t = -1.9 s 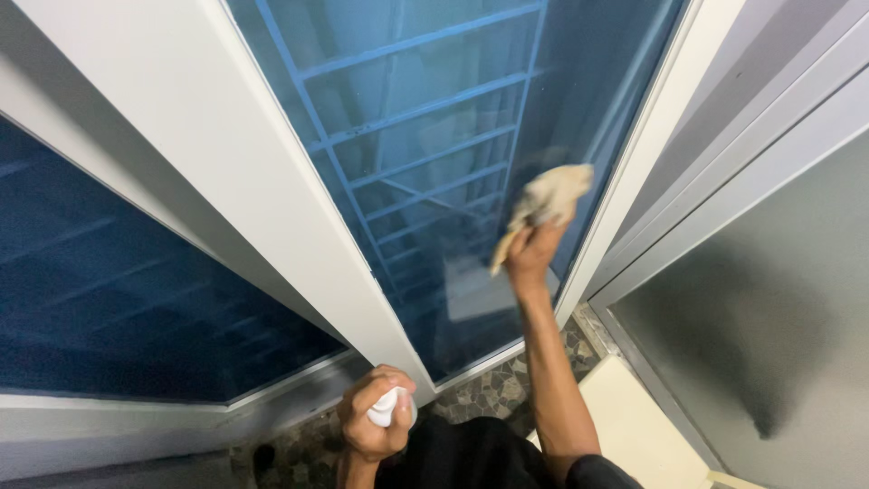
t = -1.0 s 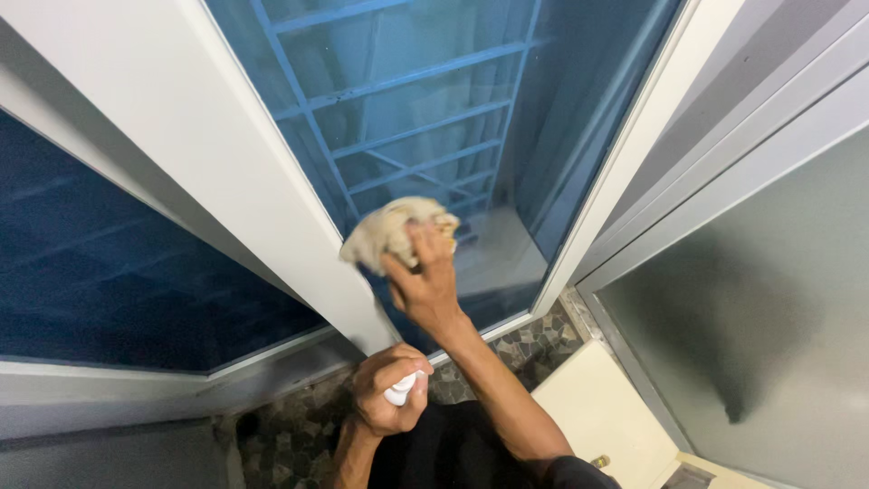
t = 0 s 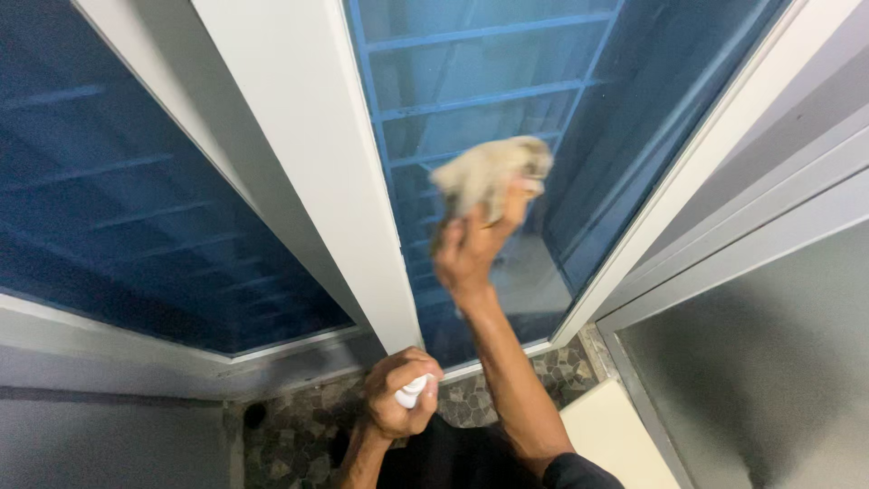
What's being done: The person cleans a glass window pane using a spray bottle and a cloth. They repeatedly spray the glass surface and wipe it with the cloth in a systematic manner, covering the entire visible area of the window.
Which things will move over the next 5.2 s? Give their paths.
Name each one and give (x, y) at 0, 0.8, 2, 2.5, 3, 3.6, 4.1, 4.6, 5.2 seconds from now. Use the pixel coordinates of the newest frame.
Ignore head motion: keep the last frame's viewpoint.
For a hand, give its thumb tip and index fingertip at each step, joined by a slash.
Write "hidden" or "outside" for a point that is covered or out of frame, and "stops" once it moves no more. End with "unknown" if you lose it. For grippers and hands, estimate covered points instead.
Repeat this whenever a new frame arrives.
beige cleaning cloth: (492, 174) (605, 174) (636, 133) (601, 105) (560, 131) (578, 114) (454, 227) (437, 237) (490, 220)
white spray bottle: (414, 391) (392, 398) (412, 369) (412, 386) (432, 392) (429, 393) (430, 386) (450, 390) (416, 382)
left hand: (434, 377)/(427, 363) (411, 382)/(403, 368) (433, 350)/(421, 333) (420, 367)/(400, 352) (445, 375)/(433, 359) (449, 380)/(441, 363) (449, 372)/(443, 355) (469, 376)/(465, 363) (426, 363)/(413, 346)
right hand: (461, 220)/(471, 202) (572, 196)/(599, 174) (591, 166)/(618, 144) (564, 153)/(592, 124) (533, 178)/(543, 148) (540, 167)/(560, 139) (441, 261)/(450, 246) (439, 273)/(441, 258) (477, 245)/(481, 226)

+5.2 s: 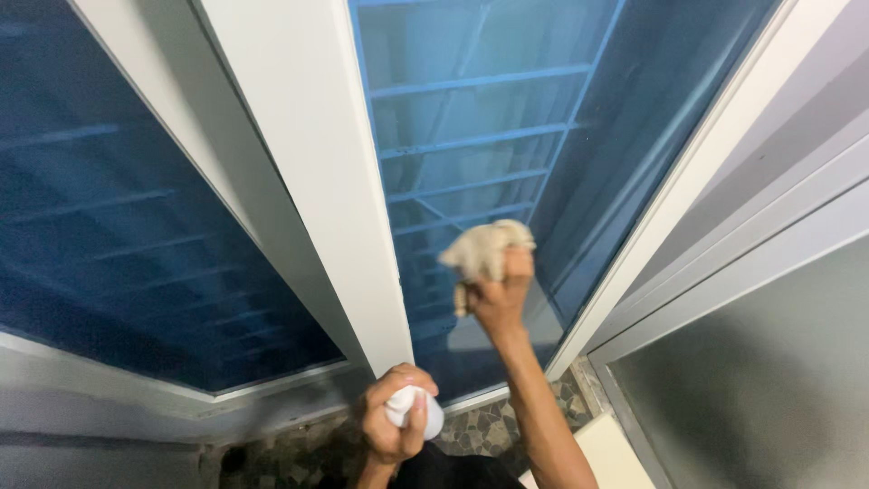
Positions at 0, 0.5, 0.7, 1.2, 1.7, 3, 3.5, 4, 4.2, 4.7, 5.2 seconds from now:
beige cleaning cloth: (485, 251) (428, 264) (621, 210) (612, 214) (531, 233) (582, 238) (481, 248) (427, 262) (643, 184) (598, 171) (435, 228)
white spray bottle: (413, 412) (433, 395) (379, 394) (388, 404) (423, 401) (419, 412) (451, 420) (460, 423) (424, 423) (453, 419) (459, 423)
left hand: (423, 392)/(411, 374) (443, 378)/(430, 361) (391, 370)/(373, 352) (391, 377)/(372, 363) (427, 381)/(417, 365) (428, 395)/(418, 381) (469, 408)/(466, 401) (473, 419)/(473, 413) (446, 407)/(439, 397) (470, 412)/(470, 402) (477, 415)/(476, 409)
right hand: (472, 275)/(476, 258) (425, 287)/(423, 279) (576, 236)/(595, 221) (563, 238)/(588, 216) (514, 262)/(526, 241) (545, 259)/(551, 240) (474, 277)/(478, 260) (438, 281)/(440, 269) (589, 210)/(610, 186) (554, 211)/(565, 192) (434, 256)/(437, 244)

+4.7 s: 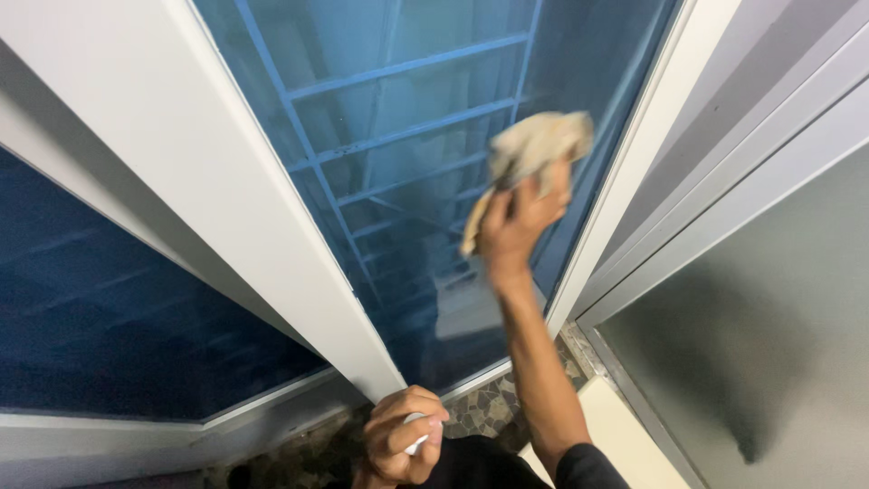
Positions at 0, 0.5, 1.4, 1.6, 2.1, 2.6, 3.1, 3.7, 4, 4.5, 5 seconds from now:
beige cleaning cloth: (538, 147) (377, 233) (591, 161) (531, 211) (572, 218) (554, 237) (469, 292) (482, 287) (527, 274) (580, 251) (558, 238)
white spray bottle: (417, 435) (422, 439) (387, 455) (377, 450) (378, 455) (367, 429) (353, 422) (344, 433) (352, 434) (418, 375) (404, 373)
left hand: (435, 422)/(431, 416) (442, 425)/(437, 422) (398, 434)/(381, 429) (385, 427)/(369, 419) (386, 433)/(369, 422) (377, 411)/(356, 404) (368, 413)/(352, 404) (350, 428)/(328, 417) (361, 417)/(340, 400) (420, 365)/(400, 355) (401, 354)/(376, 343)
right hand: (499, 195)/(508, 174) (381, 261)/(380, 250) (544, 198)/(558, 171) (498, 235)/(518, 212) (528, 245)/(546, 221) (516, 266)/(524, 247) (454, 309)/(451, 303) (466, 306)/(465, 295) (492, 292)/(503, 279) (537, 272)/(552, 256) (527, 258)/(539, 235)

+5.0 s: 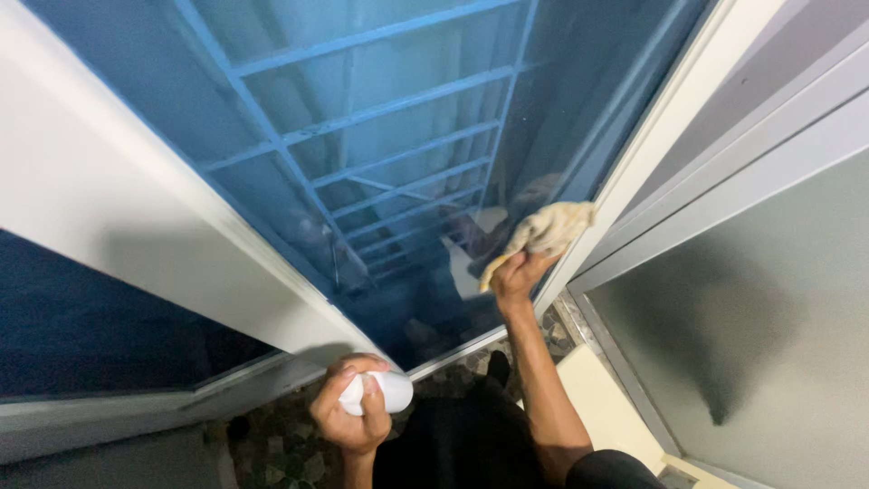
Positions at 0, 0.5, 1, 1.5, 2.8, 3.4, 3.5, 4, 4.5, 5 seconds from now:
beige cleaning cloth: (550, 230) (429, 281) (366, 302) (461, 260) (504, 268) (603, 104) (514, 221) (652, 15) (638, 94) (586, 135)
white spray bottle: (376, 394) (364, 433) (385, 419) (373, 401) (487, 277) (446, 359) (445, 358) (434, 361) (412, 350) (435, 382)
left hand: (374, 371)/(345, 365) (384, 413)/(372, 407) (408, 405)/(398, 403) (386, 383)/(368, 372) (503, 267)/(484, 243) (463, 336)/(426, 310) (462, 335)/(429, 308) (434, 340)/(428, 332) (428, 338)/(370, 300) (453, 391)/(439, 317)
right hand: (516, 250)/(530, 225) (433, 289)/(447, 264) (395, 301)/(408, 285) (437, 278)/(451, 258) (483, 271)/(486, 264) (552, 163)/(585, 127) (511, 229)/(535, 200) (565, 111)/(607, 59) (580, 144)/(616, 103) (527, 181)/(556, 140)

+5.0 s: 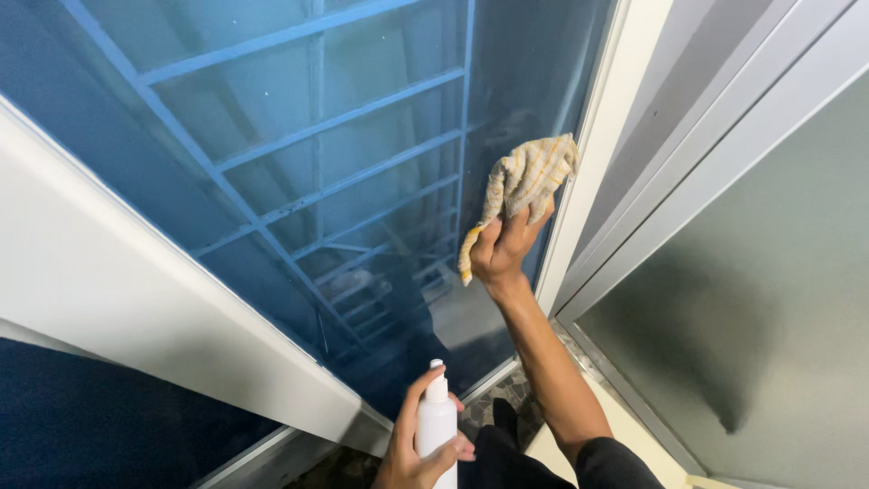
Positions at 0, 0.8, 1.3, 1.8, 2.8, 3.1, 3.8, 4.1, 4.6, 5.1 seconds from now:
beige cleaning cloth: (528, 178) (481, 252) (466, 277) (462, 283) (420, 322) (537, 229) (492, 271) (469, 306) (381, 372) (437, 337)
white spray bottle: (436, 428) (403, 376) (418, 391) (411, 400) (402, 408) (397, 399) (387, 405) (387, 421) (395, 424) (397, 418)
left hand: (455, 433)/(430, 363) (431, 366)/(396, 337) (443, 384)/(413, 355) (442, 391)/(412, 368) (440, 400)/(403, 377) (433, 391)/(401, 366) (421, 396)/(387, 369) (420, 417)/(391, 391) (426, 421)/(402, 395) (427, 417)/(404, 389)
right hand: (488, 223)/(504, 186) (459, 273)/(475, 243) (456, 287)/(456, 273) (447, 299)/(470, 267) (410, 338)/(415, 311) (503, 261)/(519, 240) (464, 294)/(487, 270) (442, 326)/(451, 309) (427, 347)/(434, 321) (427, 345)/(441, 321)

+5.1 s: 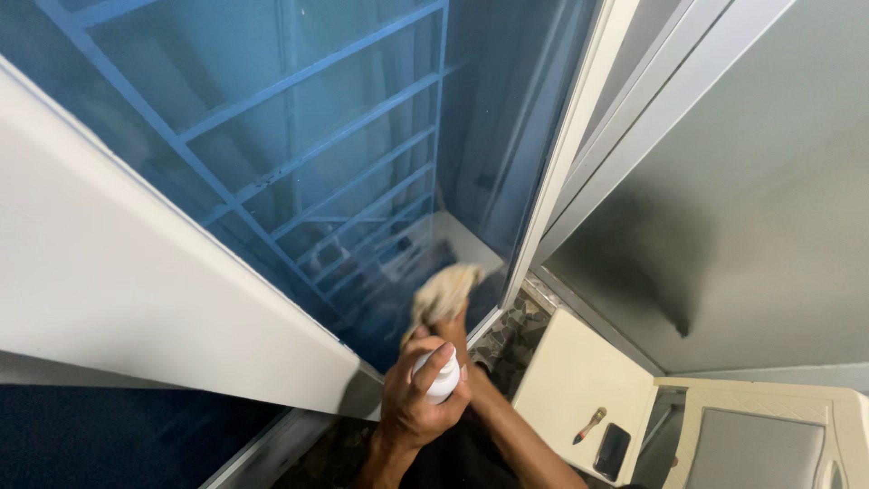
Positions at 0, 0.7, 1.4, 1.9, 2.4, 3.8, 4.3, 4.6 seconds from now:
beige cleaning cloth: (444, 293) (390, 342) (424, 301) (389, 341) (418, 307) (436, 287) (380, 346) (533, 189)
white spray bottle: (437, 375) (439, 398) (447, 397) (443, 401) (448, 396) (457, 415) (468, 409) (452, 416)
left hand: (462, 369)/(445, 345) (471, 390)/(450, 378) (476, 395)/(457, 388) (475, 396)/(455, 384) (479, 395)/(462, 378) (487, 417)/(473, 404) (493, 414)/(484, 400) (485, 414)/(468, 400)
right hand: (434, 304)/(446, 277) (408, 323)/(411, 302) (433, 307)/(431, 292) (407, 318)/(411, 303) (422, 312)/(421, 299) (424, 299)/(422, 286) (398, 347)/(396, 332) (499, 219)/(510, 195)

